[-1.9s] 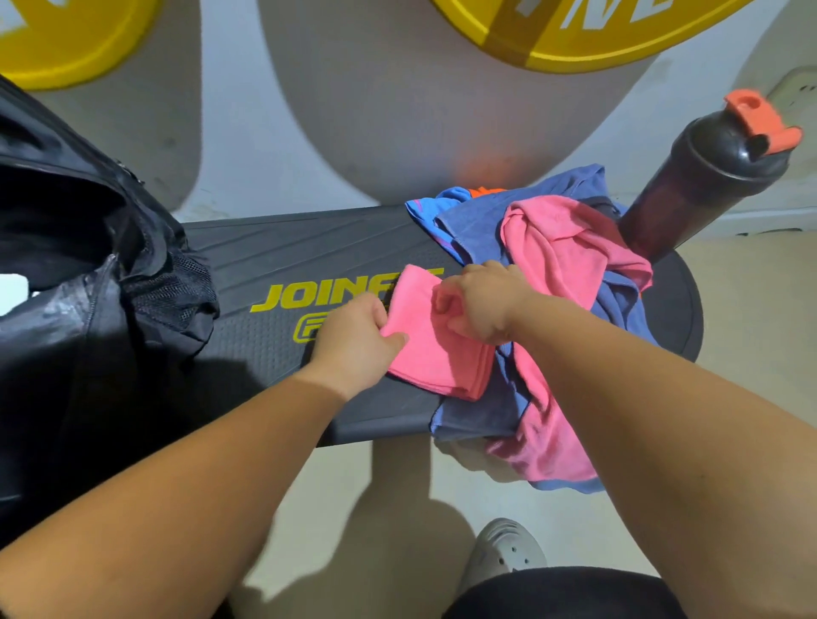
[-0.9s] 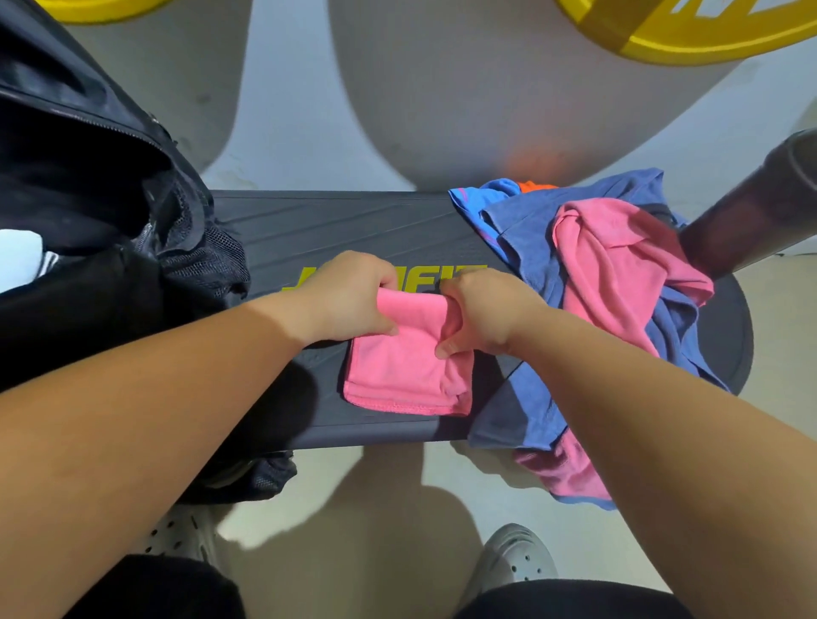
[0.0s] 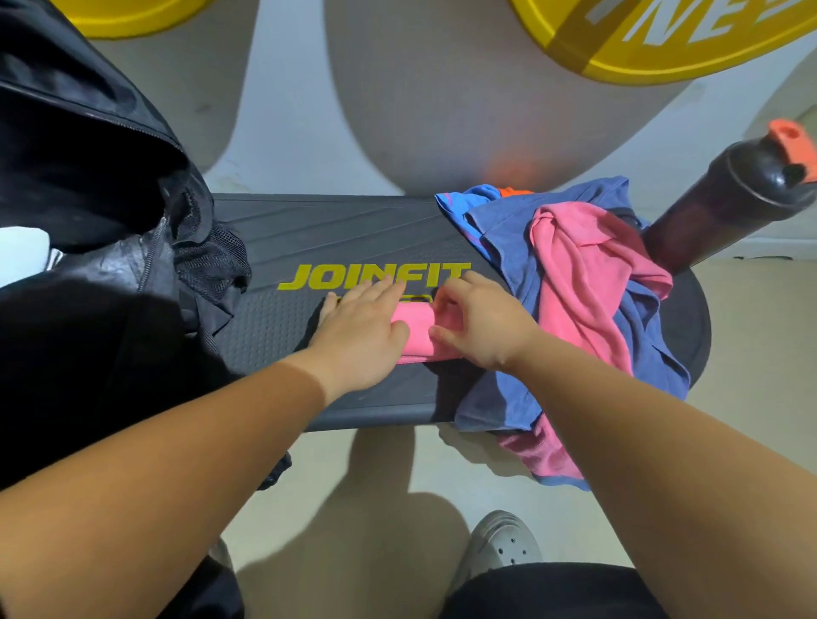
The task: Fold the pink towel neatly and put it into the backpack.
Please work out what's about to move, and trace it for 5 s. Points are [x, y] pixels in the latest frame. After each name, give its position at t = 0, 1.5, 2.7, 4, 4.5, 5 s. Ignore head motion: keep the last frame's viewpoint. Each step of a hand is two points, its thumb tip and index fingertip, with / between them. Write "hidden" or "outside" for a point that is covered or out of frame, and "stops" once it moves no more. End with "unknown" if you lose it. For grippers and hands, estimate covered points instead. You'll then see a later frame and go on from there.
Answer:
pink towel: [417, 332] [420, 340] outside [54, 281] [52, 288] [51, 255]
left hand: [402, 319]/[399, 276] [414, 349]/[444, 319] outside [59, 302]/[82, 252] [44, 317]/[65, 249] [25, 219]/[38, 194]
right hand: [430, 332]/[438, 313] [438, 332]/[447, 267] [210, 223]/[189, 118] outside [30, 88]/outside [44, 118]/outside

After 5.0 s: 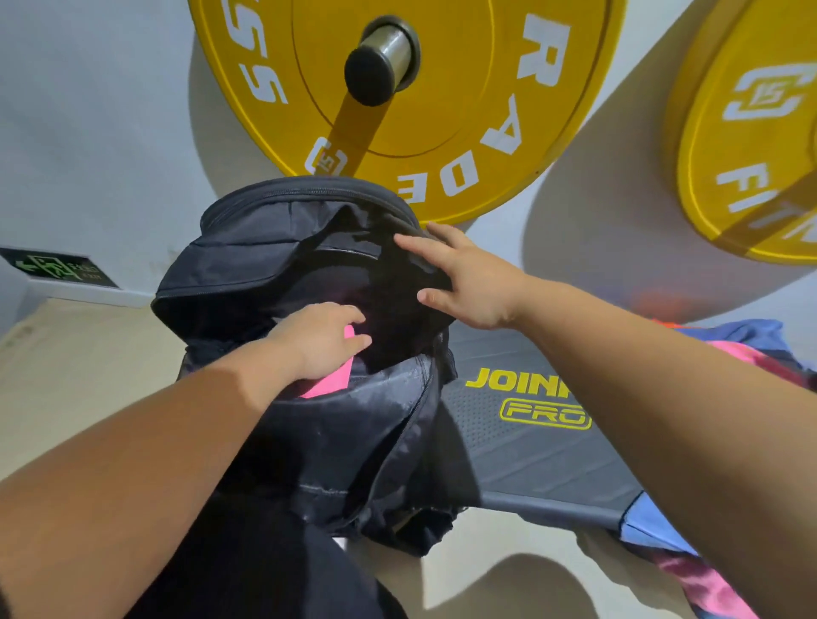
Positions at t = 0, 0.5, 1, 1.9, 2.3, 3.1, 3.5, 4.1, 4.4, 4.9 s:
pink towel: [753, 362] [753, 362] [769, 491] [721, 469] [677, 494] [631, 525] [586, 501] [594, 509] [603, 541] [596, 517]
left hand: [368, 335]/[364, 317] [634, 431]/[618, 394] [739, 491]/[706, 478] [679, 422]/[695, 405] [690, 438]/[701, 433] [650, 477]/[643, 489] [548, 383]/[542, 393] [495, 386]/[493, 389] [508, 412]/[506, 416] [496, 389]/[494, 393]
right hand: [418, 293]/[398, 235] [676, 449]/[671, 415] [782, 492]/[770, 490] [791, 483]/[747, 414] [733, 473]/[702, 402] [704, 501]/[711, 500] [742, 551]/[761, 554] [793, 548]/outside [776, 553]/[748, 536] [812, 589]/outside

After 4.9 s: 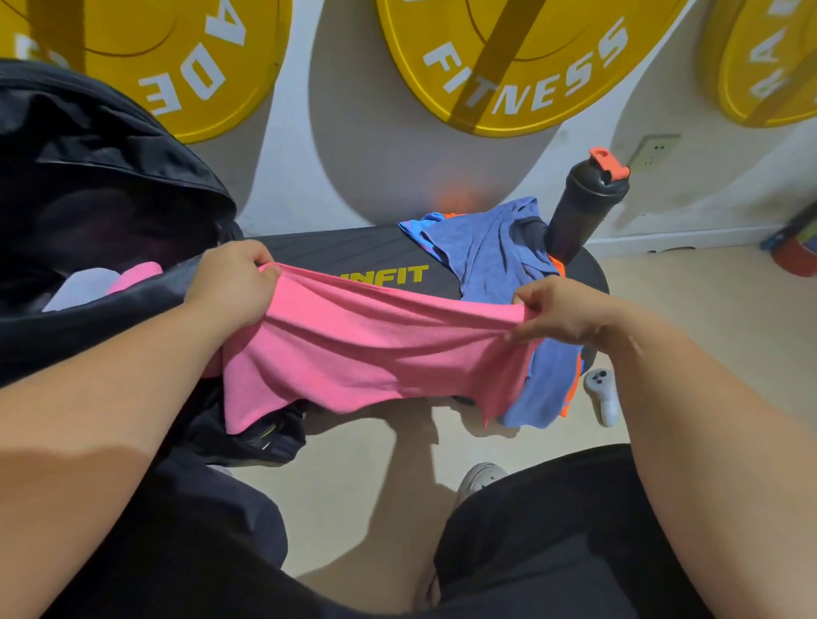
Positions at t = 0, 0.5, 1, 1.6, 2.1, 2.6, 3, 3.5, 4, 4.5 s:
pink towel: [373, 345] [429, 313] [426, 309] [414, 299] [417, 290] [433, 289] [434, 286] [442, 275] [450, 287] [447, 281]
left hand: [271, 263]/[274, 269] [314, 257]/[315, 263] [337, 231]/[336, 237] [362, 242]/[354, 230] [314, 293]/[301, 277] [298, 289]/[276, 282] [298, 275]/[296, 280] [354, 215]/[353, 201] [339, 307]/[330, 294] [318, 317]/[313, 316]
right hand: [507, 340]/[528, 330] [555, 219]/[546, 227] [531, 209]/[529, 227] [458, 248]/[467, 224] [406, 266]/[409, 241] [392, 307]/[389, 276] [392, 306]/[389, 275] [401, 264]/[397, 260] [401, 281]/[399, 271] [382, 258]/[391, 268]

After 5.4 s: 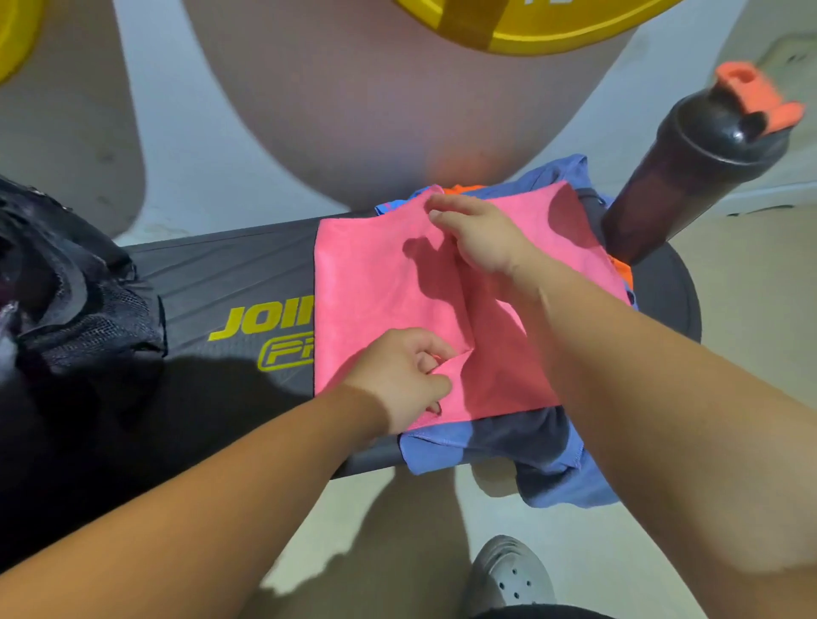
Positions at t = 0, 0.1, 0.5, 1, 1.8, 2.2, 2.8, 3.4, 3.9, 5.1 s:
pink towel: [460, 313] [462, 306] [472, 314] [478, 308] [372, 325] [348, 334] [345, 330] [343, 331] [338, 327] [392, 327]
left hand: [438, 383]/[458, 368] [446, 376]/[468, 362] [413, 350]/[406, 360] [353, 386]/[322, 400] [219, 409]/[213, 398] [305, 411]/[275, 405] [385, 442]/[373, 410] [370, 430]/[367, 426] [377, 418]/[370, 418] [394, 315]/[375, 296]
right hand: [433, 218]/[425, 208] [444, 199]/[436, 188] [426, 256]/[432, 224] [320, 306]/[322, 285] [202, 315]/[213, 263] [266, 299]/[278, 264] [349, 301]/[350, 271] [336, 291]/[334, 259] [357, 268]/[338, 233] [441, 256]/[455, 217]

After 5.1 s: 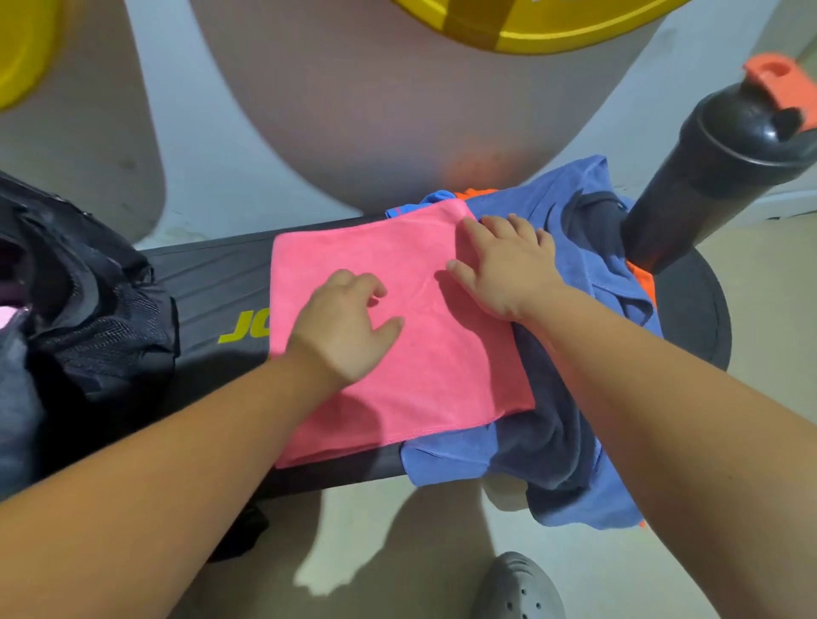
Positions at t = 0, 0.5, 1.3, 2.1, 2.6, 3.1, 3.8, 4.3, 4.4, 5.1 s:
pink towel: [398, 334] [397, 344] [395, 341] [247, 508] outside [322, 463] [357, 322] [366, 375] stops
left hand: [399, 322]/[381, 302] [316, 263]/[313, 241] [295, 257]/[283, 256] outside outside [153, 338]/[155, 345] [251, 232]/[246, 229] [257, 389]/[263, 400] [251, 411]/[260, 426] [276, 390]/[264, 365]
right hand: [449, 262]/[466, 222] [457, 213]/[469, 215] [465, 209]/[462, 209] [725, 351]/[759, 321] [562, 518]/[581, 534] [493, 308]/[485, 328] [453, 209]/[451, 209] [480, 356]/[499, 369] [462, 380]/[503, 386] [439, 325]/[456, 332]

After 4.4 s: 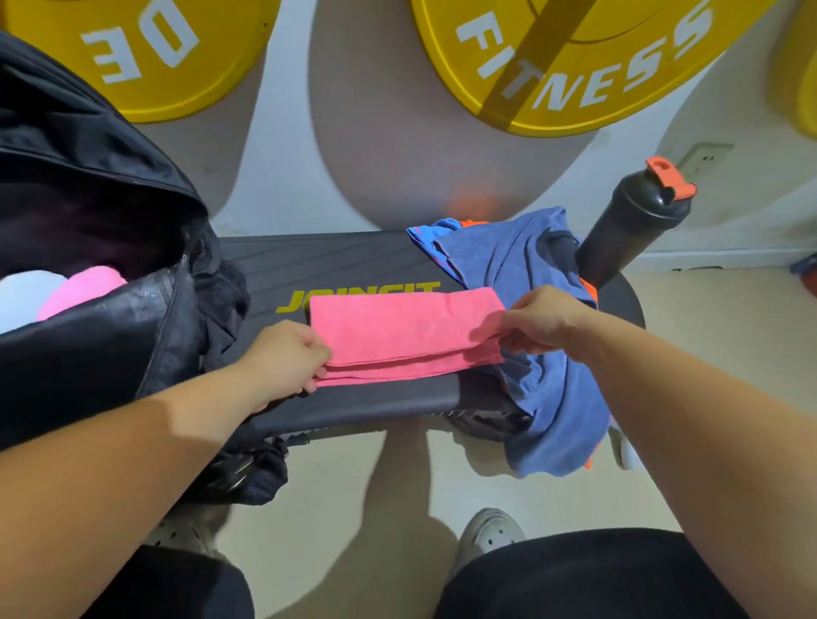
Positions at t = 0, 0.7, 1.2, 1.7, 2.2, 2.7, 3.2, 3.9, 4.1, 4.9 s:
pink towel: [406, 336] [402, 339] [399, 346] [402, 341] [403, 344] [376, 335] [389, 325] [426, 333] [428, 333] [421, 334]
left hand: [319, 355]/[324, 367] [332, 345]/[321, 327] [339, 324]/[322, 315] [335, 319]/[338, 276] [314, 329]/[339, 327] [284, 320]/[315, 280] [344, 292]/[364, 258] [458, 327]/[460, 293] [442, 313]/[455, 282] [415, 337]/[409, 301]
right hand: [479, 334]/[503, 343] [459, 302]/[467, 312] [405, 350]/[416, 300] [378, 348]/[393, 302] [370, 341]/[397, 299] [332, 331]/[365, 292] [404, 327]/[411, 298] [467, 360]/[452, 343] [477, 340]/[480, 331] [432, 330]/[426, 297]

